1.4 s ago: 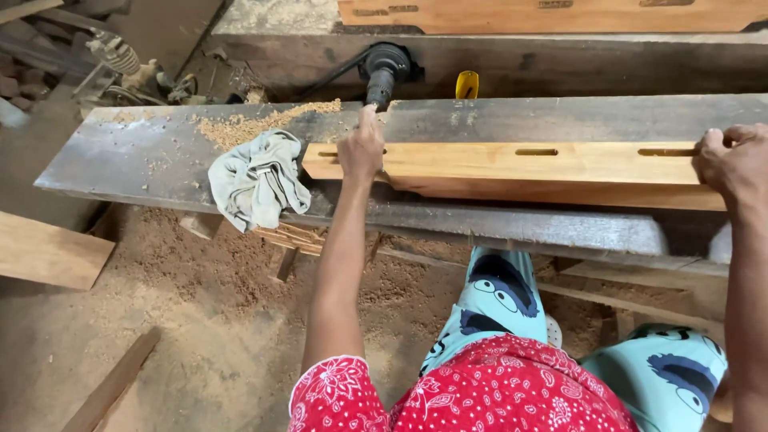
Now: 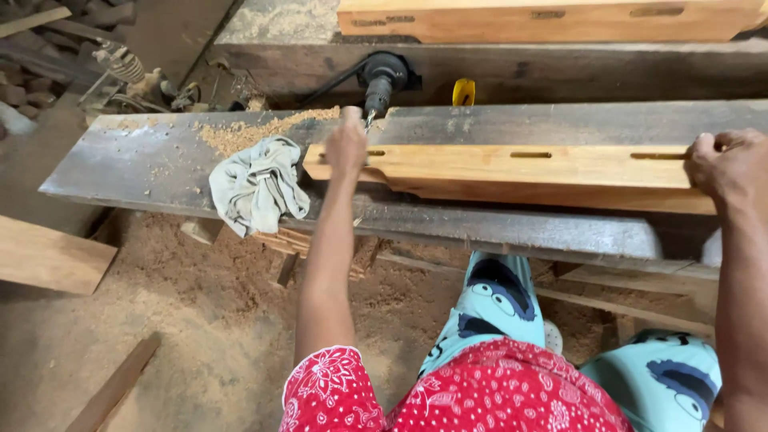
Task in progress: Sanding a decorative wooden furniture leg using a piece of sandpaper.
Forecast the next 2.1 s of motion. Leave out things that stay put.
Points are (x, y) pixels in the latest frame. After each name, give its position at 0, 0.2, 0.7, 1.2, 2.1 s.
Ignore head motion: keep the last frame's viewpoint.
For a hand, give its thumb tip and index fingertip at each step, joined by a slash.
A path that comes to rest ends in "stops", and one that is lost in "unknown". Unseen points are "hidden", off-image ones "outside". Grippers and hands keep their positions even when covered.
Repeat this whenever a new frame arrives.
small piece of sandpaper: (353, 134) (375, 140) (364, 139) (362, 146) (359, 157)
left hand: (358, 119)/(355, 121) (380, 123)/(380, 117) (368, 126)/(363, 123) (437, 116)/(432, 113) (397, 116)/(391, 114)
right hand: (706, 145)/(695, 165) (716, 147)/(701, 163) (706, 140)/(700, 159) (711, 135)/(715, 148) (710, 141)/(711, 152)

